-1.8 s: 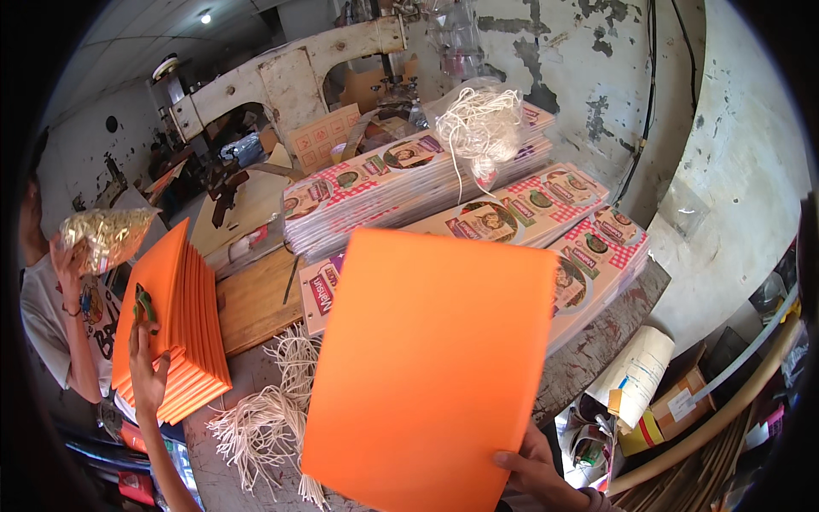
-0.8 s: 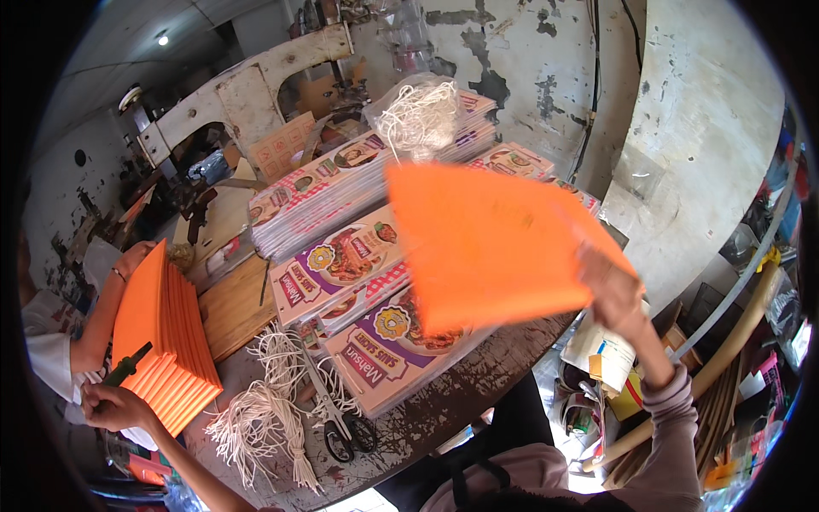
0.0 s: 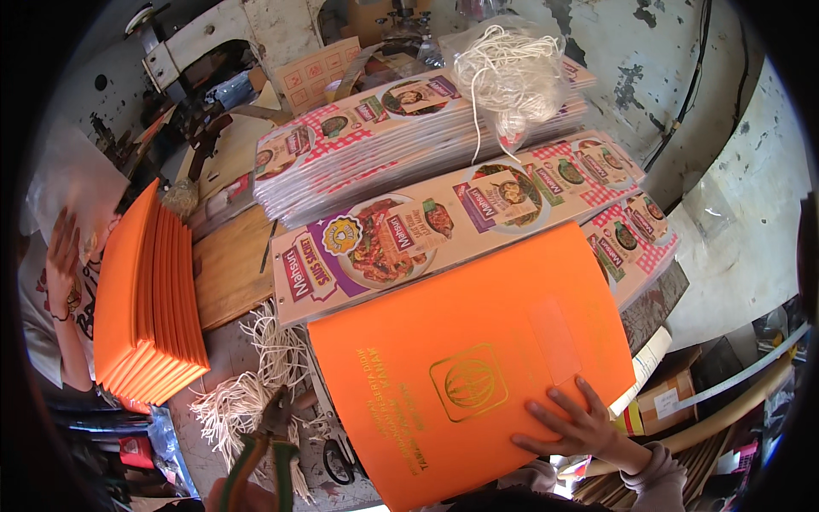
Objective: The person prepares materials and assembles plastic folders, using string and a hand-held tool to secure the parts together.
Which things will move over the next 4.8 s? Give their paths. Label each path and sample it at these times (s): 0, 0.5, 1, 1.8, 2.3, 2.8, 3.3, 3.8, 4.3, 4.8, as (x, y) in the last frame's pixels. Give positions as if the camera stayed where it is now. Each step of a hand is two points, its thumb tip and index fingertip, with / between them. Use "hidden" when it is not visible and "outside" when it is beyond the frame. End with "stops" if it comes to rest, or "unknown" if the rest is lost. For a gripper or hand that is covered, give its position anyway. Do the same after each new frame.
pliers with green and yellow handles: (266, 448) (392, 491) (461, 362) (490, 193) (506, 191) stops
clear plastic bag with small label: (77, 179) (77, 179) (77, 179) (209, 211) (243, 256) (216, 267) (184, 265) (220, 302) (231, 291) (229, 310)
left hand: outside outside outside (180, 235)/(173, 232) (239, 245)/(238, 236) (230, 247)/(224, 232) (203, 243)/(199, 230) (223, 290)/(221, 280) (264, 326)/(254, 313) (245, 379)/(244, 362)
right hand: (530, 444)/(514, 435) (495, 510)/(476, 444) (493, 402)/(483, 322) (473, 203)/(457, 185) (324, 310)/(285, 289) (343, 320)/(330, 298) (342, 323)/(328, 301) (337, 324)/(322, 305) (342, 319)/(334, 298) (340, 315)/(331, 296)

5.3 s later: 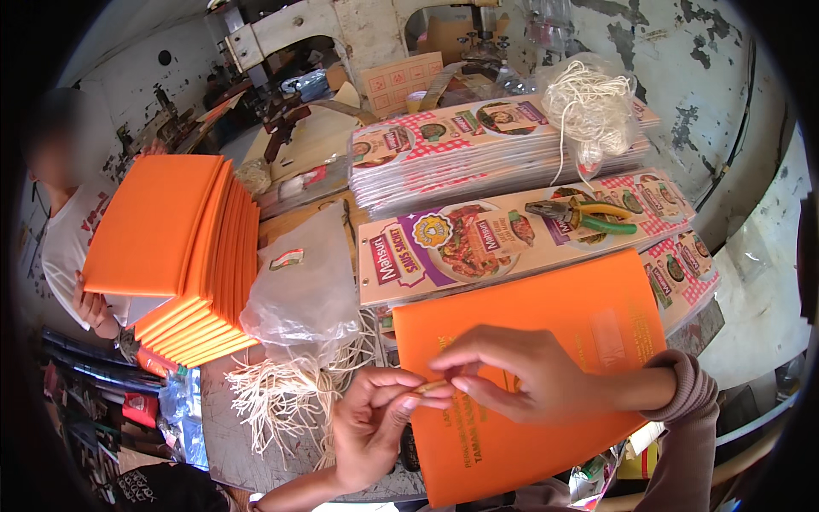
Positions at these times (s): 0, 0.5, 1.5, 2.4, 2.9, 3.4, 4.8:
orange plastic folder with gold lettering: (537, 365) (537, 365) (540, 374) (518, 395) (351, 322) (485, 357) (484, 330)
small gold metal corner protector: (431, 387) (491, 398) hidden hidden hidden hidden hidden
left hand: (412, 395)/(411, 378) (467, 394)/(469, 388) (418, 386)/(383, 335) (370, 441)/(368, 415) (217, 459)/(179, 417) (354, 487)/(366, 472) outside/(577, 473)
right hand: (458, 385)/(442, 363) (501, 409)/(479, 395) (673, 374)/(668, 370) (675, 381)/(671, 377) (592, 235)/(580, 224) (580, 318)/(523, 307) (624, 408)/(628, 365)

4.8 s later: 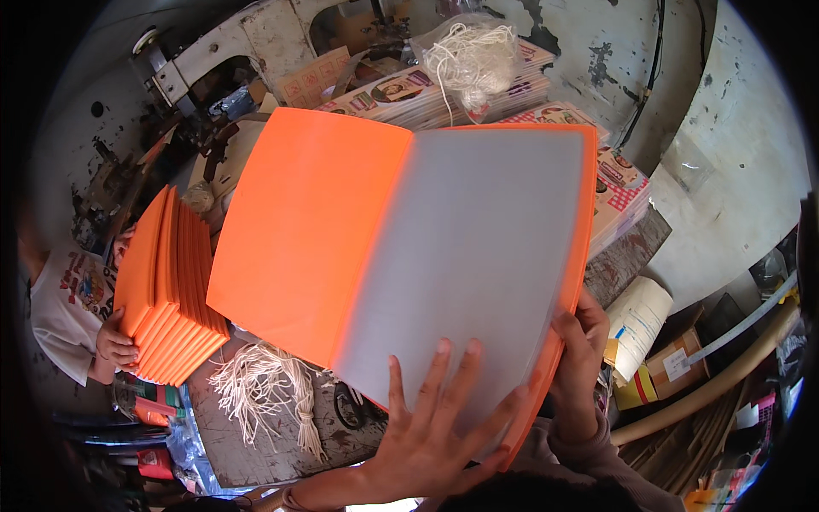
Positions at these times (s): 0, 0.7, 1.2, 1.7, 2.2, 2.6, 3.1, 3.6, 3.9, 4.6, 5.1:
orange plastic folder with gold lettering: (384, 256) (363, 258) (362, 259) (352, 254) (351, 178) (379, 188) (394, 213) (380, 202) (369, 174) (385, 199) (391, 196)
left hand: (513, 462)/(520, 381) (171, 304)/(179, 278) (367, 404)/(370, 394) (287, 363)/(294, 346) (246, 226)/(233, 211) (282, 213)/(271, 199) (314, 297)/(298, 282) (270, 254)/(257, 231) (265, 215)/(251, 202) (431, 379)/(415, 286) (353, 274)/(327, 229)
right hand: (554, 310)/(548, 271) (544, 320)/(536, 293) (549, 312)/(540, 290) (553, 300)/(541, 281) (522, 287)/(520, 258) (478, 303)/(487, 278) (539, 324)/(526, 317) (530, 335)/(511, 321) (463, 276)/(450, 271) (568, 210)/(568, 211) (511, 158)/(501, 150)

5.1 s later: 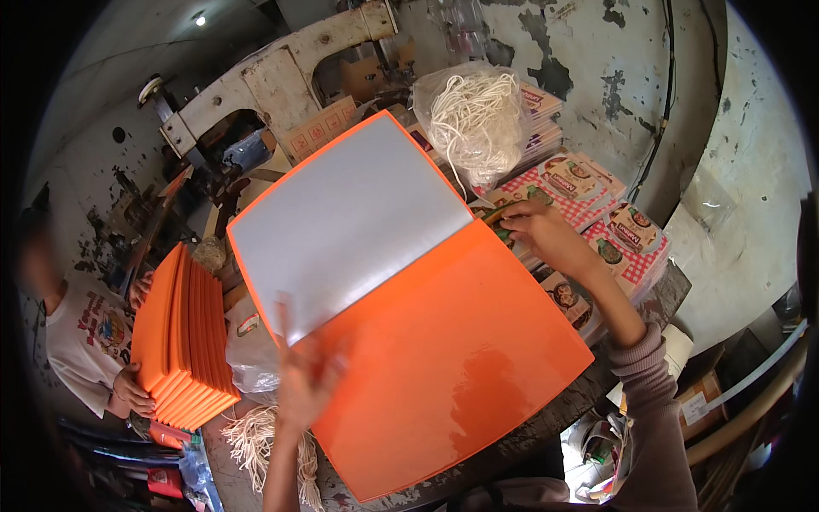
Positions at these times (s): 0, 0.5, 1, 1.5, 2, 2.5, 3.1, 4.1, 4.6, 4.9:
orange plastic folder with gold lettering: (386, 282) (371, 272) (373, 258) (379, 262) (371, 260) stops
pliers with green and yellow handles: (507, 218) (499, 221) (539, 207) (547, 212) stops
small gold metal corner protector: hidden hidden hidden hidden (576, 348) (523, 415) (490, 419) (500, 422) (554, 374) (570, 342)
left hand: (349, 361)/(323, 317) (234, 259)/(237, 249) (248, 242)/(244, 229) (243, 254)/(225, 237) (477, 445)/(493, 425) (490, 425)/(502, 412) (479, 434)/(474, 422) unknown
right hand: (516, 231)/(505, 222) (525, 243)/(514, 225) (574, 223)/(564, 201) (532, 276)/(522, 252) (578, 356)/(582, 331) (523, 428)/(530, 366) (501, 434)/(502, 407) (505, 430)/(490, 417) (552, 377)/(551, 368) (575, 358)/(579, 343)

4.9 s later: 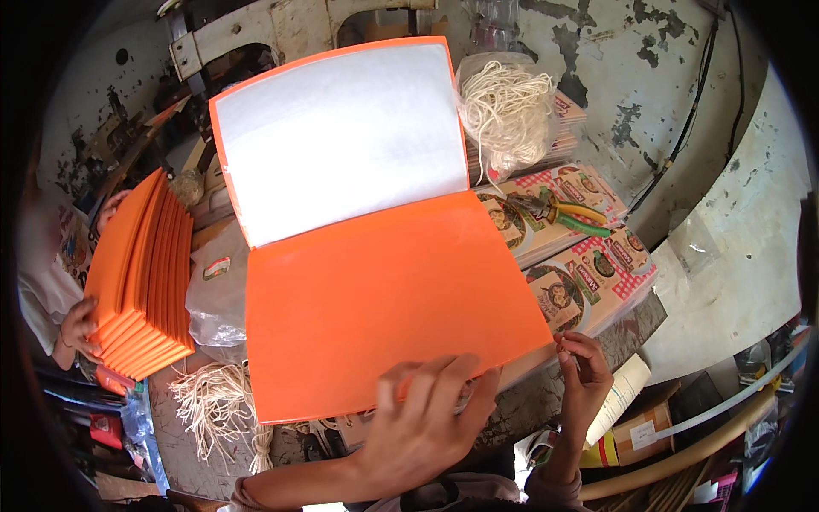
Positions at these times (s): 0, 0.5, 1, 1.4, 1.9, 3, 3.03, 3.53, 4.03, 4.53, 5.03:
small gold metal corner protector: (558, 340) (552, 345) (551, 345) (550, 344) (546, 348) (544, 351) (543, 350) (542, 351) (544, 346) (541, 352) (548, 360)
left hand: (475, 415)/(484, 382) (489, 377)/(512, 343) (492, 374)/(512, 342) (490, 377)/(511, 346) (493, 383)/(510, 354) (507, 345)/(516, 313) (507, 345)/(516, 313) (508, 346)/(515, 314) (527, 360)/(526, 312) (524, 360)/(531, 320) (483, 390)/(492, 339)
right hand: (560, 357)/(566, 342) (548, 359)/(564, 336) (549, 355)/(555, 342) (548, 355)/(555, 344) (543, 359)/(550, 348) (535, 366)/(543, 348) (535, 366)/(543, 348) (532, 366)/(540, 349) (529, 365)/(547, 337) (533, 366)/(540, 351) (564, 311)/(568, 292)

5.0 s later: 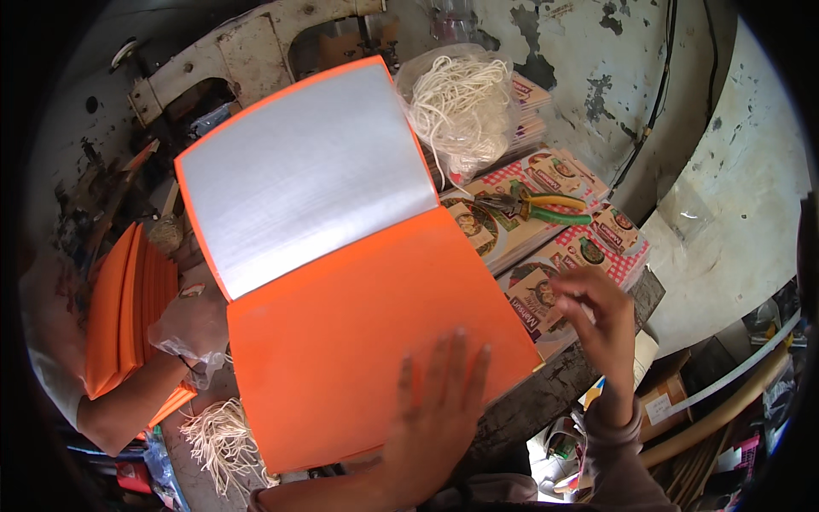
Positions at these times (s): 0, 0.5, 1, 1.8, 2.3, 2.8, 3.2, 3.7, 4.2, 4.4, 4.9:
orange plastic folder with gold lettering: (338, 253) (363, 319) (366, 318) (340, 229) (341, 223) (344, 228) (346, 229) (339, 234) stops
pliers with green and yellow handles: (531, 205) (531, 205) (531, 205) (531, 205) (531, 205) (531, 205) (531, 205) (530, 205) (543, 211) (590, 275) (579, 414)
left hand: (476, 404)/(478, 353) (320, 483)/(278, 436) (219, 340)/(212, 319) (210, 216)/(213, 206) (201, 218)/(201, 202) (234, 247)/(229, 229) (325, 403)/(329, 355) (356, 415)/(362, 381) (399, 376)/(407, 339) (408, 381)/(443, 339) (402, 392)/(427, 352)
right hand: (552, 313)/(555, 292) (564, 345)/(555, 332) (526, 352)/(520, 326) (463, 216)/(452, 213) (458, 218)/(452, 209) (451, 208)/(444, 204) (448, 216)/(442, 199) (551, 194)/(544, 173) (554, 229)/(567, 225) (614, 282)/(601, 303) (610, 457)/(568, 428)

